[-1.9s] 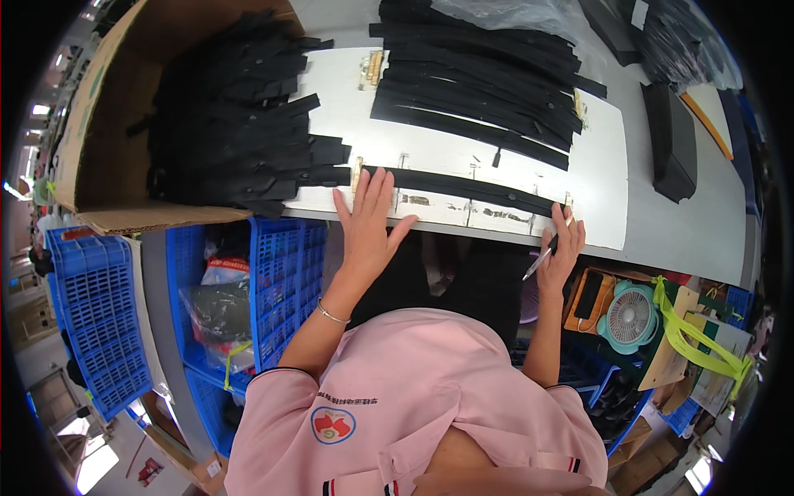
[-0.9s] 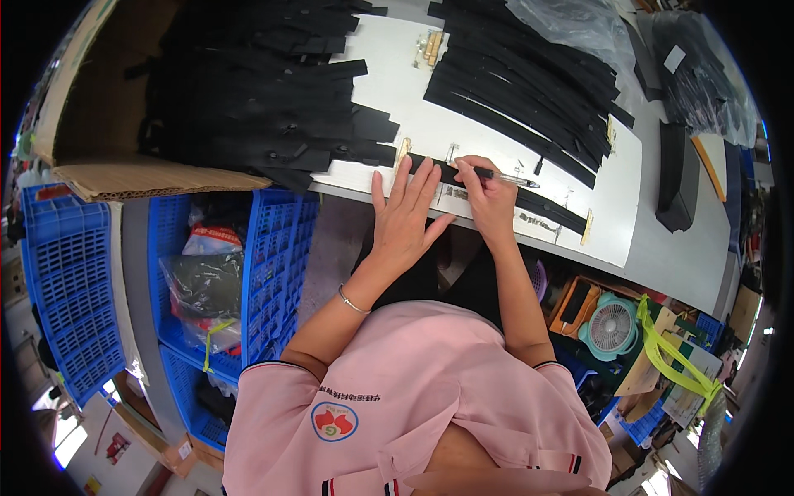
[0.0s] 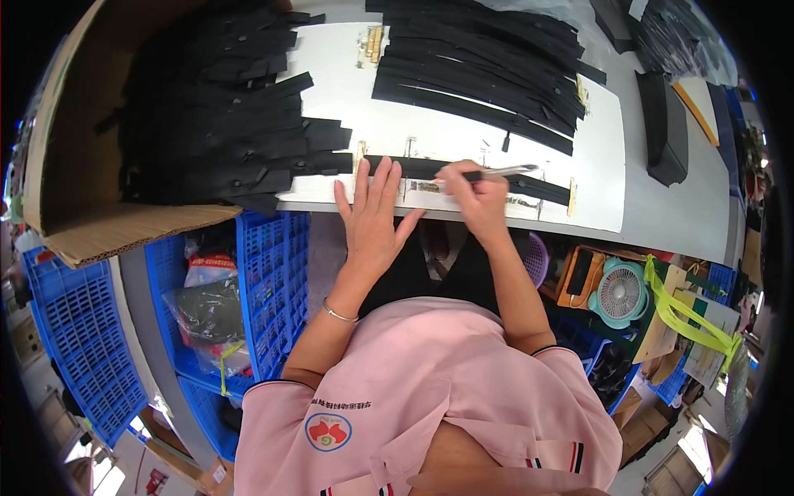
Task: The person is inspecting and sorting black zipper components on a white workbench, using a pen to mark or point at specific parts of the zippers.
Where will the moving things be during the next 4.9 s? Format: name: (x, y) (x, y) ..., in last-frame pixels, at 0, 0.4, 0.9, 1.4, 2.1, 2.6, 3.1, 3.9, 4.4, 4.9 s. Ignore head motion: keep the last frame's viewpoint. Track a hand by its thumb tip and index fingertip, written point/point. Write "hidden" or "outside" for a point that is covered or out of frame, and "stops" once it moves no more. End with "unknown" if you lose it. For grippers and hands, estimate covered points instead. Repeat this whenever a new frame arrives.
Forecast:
marking pen with black grip: (486, 174) (528, 174) (521, 174) (517, 179) (578, 197) (571, 193) (567, 196) (589, 214) (578, 210) (561, 206)
black zipper: (469, 175) (468, 174) (470, 175) (470, 175) (469, 175) (473, 177) (467, 177) (478, 134) stops
left hand: (417, 213)/(396, 167) (416, 212)/(395, 166) (473, 221)/(463, 171) unknown
right hand: (447, 174)/(443, 176) (496, 163)/(492, 167) (491, 164)/(488, 167) (487, 173)/(485, 179) (552, 181)/(541, 183) (548, 178)/(541, 181) (545, 183)/(540, 188) (569, 187)/(563, 179) (563, 180)/(562, 169) (551, 175)/(550, 166)

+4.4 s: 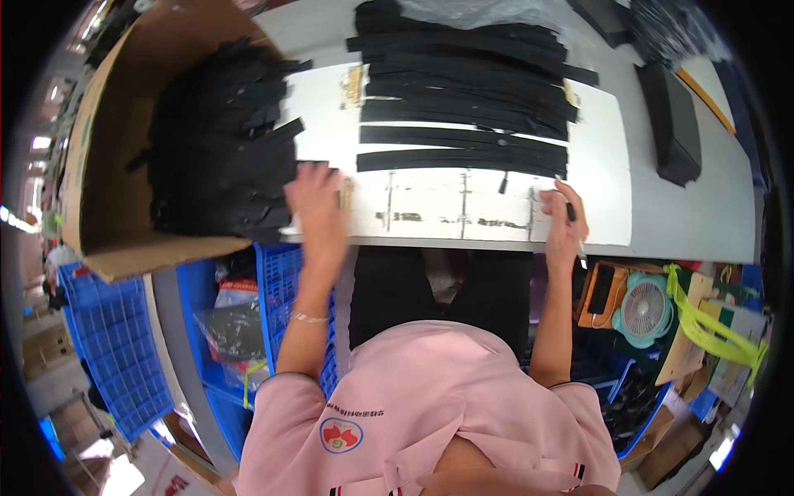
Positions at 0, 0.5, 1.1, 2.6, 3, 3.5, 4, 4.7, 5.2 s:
marking pen with black grip: (574, 226) (555, 223) (523, 265) (441, 197) (439, 198) (434, 204) (514, 203) (504, 206) (521, 214)
black zipper: hidden (308, 174) (433, 208) (460, 202) stops
left hand: (335, 201)/(346, 174) (315, 185)/(316, 177) (489, 211)/(493, 195) (406, 234)/(391, 205) (407, 234)/(390, 204) (404, 234)/(387, 204) (401, 234)/(385, 205) (457, 242)/(452, 211) (452, 241)/(451, 211)
right hand: (555, 195)/(554, 184) (541, 192)/(540, 182) (523, 236)/(531, 219) (407, 192)/(407, 190) (407, 193)/(408, 190) (402, 203)/(403, 204) (481, 191)/(478, 194) (474, 197)/(473, 203) (490, 206)/(484, 213)

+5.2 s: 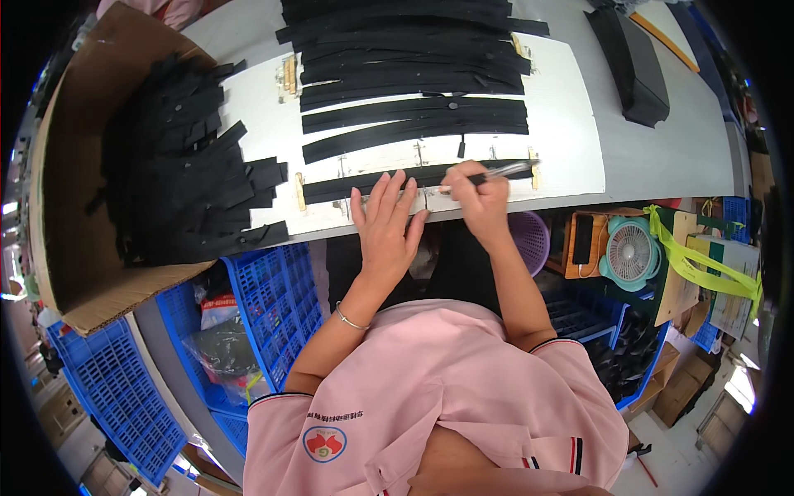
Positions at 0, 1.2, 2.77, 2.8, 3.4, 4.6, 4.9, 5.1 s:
marking pen with black grip: (489, 176) (536, 160) (555, 170) (555, 168) (552, 159) (526, 218) stops
black zipper: (418, 176) (416, 175) (416, 61) (414, 54) (412, 72) stops
stack of black zippers: (409, 55) (409, 55) (409, 24) (406, 19) (410, 32) stops
left hand: (421, 214)/(414, 184) (483, 182)/(483, 165) (468, 78)/(439, 31) (465, 67)/(436, 22) (281, 244)/(280, 203) (397, 189)/(395, 169) (365, 208)/(345, 181) (364, 213)/(343, 183)
right hand: (454, 172)/(449, 181) (505, 152)/(500, 158) (527, 158)/(518, 166) (527, 157)/(518, 165) (529, 147)/(519, 153) (518, 188)/(526, 167) (524, 186)/(528, 170) (529, 183)/(530, 165)

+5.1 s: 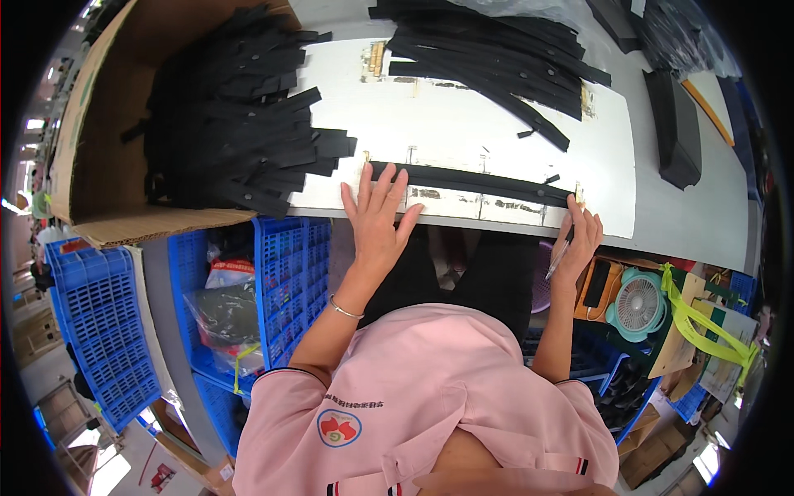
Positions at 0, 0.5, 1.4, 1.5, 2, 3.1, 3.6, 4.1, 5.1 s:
marking pen with black grip: (564, 244) (478, 166) (458, 173) (456, 175) (532, 186) (533, 193) (591, 200) (589, 201) (574, 203)
left hand: (415, 207)/(403, 174) (423, 209)/(408, 175) (424, 209)/(407, 175) (424, 209)/(408, 174) (420, 208)/(403, 175) (464, 218)/(463, 186) (486, 215)/(491, 183) (527, 205)/(543, 176) (526, 202)/(531, 192)
right hand: (568, 215)/(572, 199) (440, 161)/(437, 161) (423, 173)/(424, 177) (421, 175)/(422, 178) (504, 171)/(498, 178) (502, 187)/(497, 192) (573, 185)/(559, 190) (571, 187)/(557, 192) (553, 186)/(546, 189)

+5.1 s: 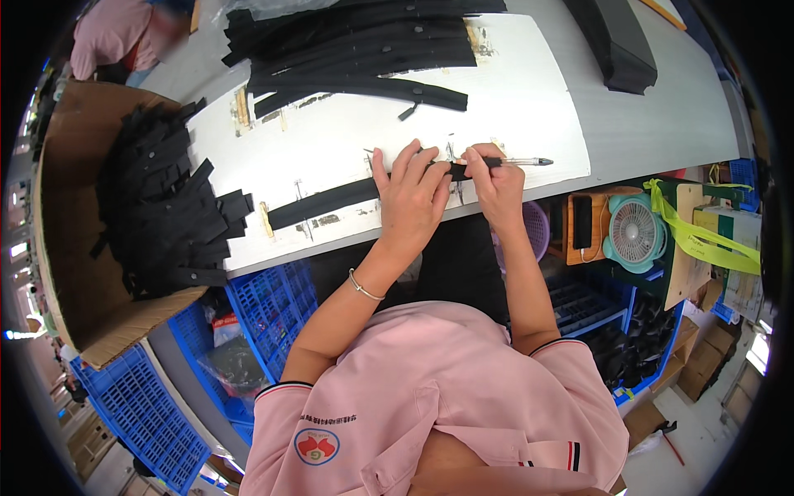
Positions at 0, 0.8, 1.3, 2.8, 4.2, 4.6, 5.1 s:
marking pen with black grip: (502, 161) (504, 167) (523, 168) (510, 213) (354, 185) (356, 188) (417, 176)
black zipper: (375, 188) (378, 186) (365, 106) stops
left hand: (445, 181)/(446, 169) (445, 180)/(446, 163) (417, 121)/(405, 89) (390, 211)/(382, 183) (346, 231)/(309, 204) stops
right hand: (469, 153)/(465, 158) (472, 163)/(470, 173) (494, 155)/(485, 161) (496, 182)/(496, 158) (323, 191)/(327, 189) (324, 203)/(332, 206) (376, 178)/(376, 187)

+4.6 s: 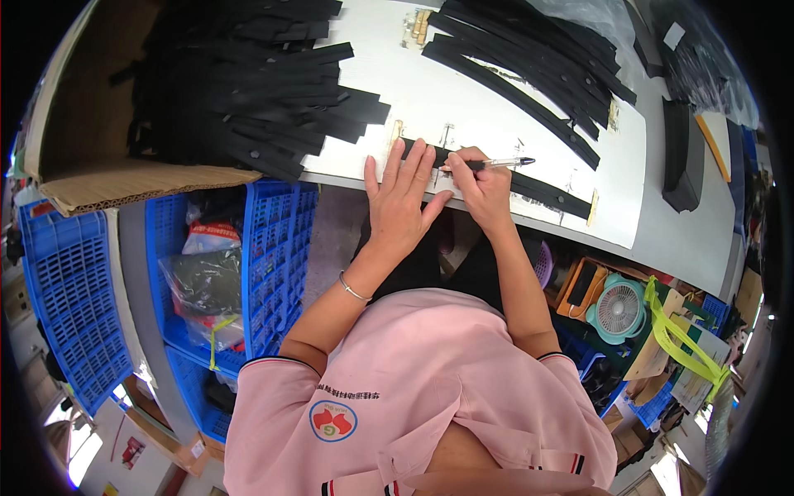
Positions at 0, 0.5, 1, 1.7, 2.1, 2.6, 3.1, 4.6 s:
marking pen with black grip: (488, 164) (546, 185) (549, 185) (540, 187) (607, 219) (590, 213) (586, 214) (611, 222)
black zipper: (501, 177) (499, 176) (501, 178) (498, 177) (494, 176) (497, 178) (494, 177) (513, 111)
left hand: (443, 195)/(431, 151) (439, 193)/(427, 149) (474, 207)/(471, 161) (482, 210)/(493, 178) (478, 209)/(486, 178) (518, 218)/(527, 190) (549, 203)/(553, 196) (527, 141)/(537, 115)
right hand: (451, 159)/(450, 166) (514, 166)/(505, 173) (525, 167)/(519, 175) (516, 175)/(513, 183) (582, 195)/(578, 194) (567, 194)/(567, 198) (565, 196)/(565, 198) (592, 201)/(588, 201)

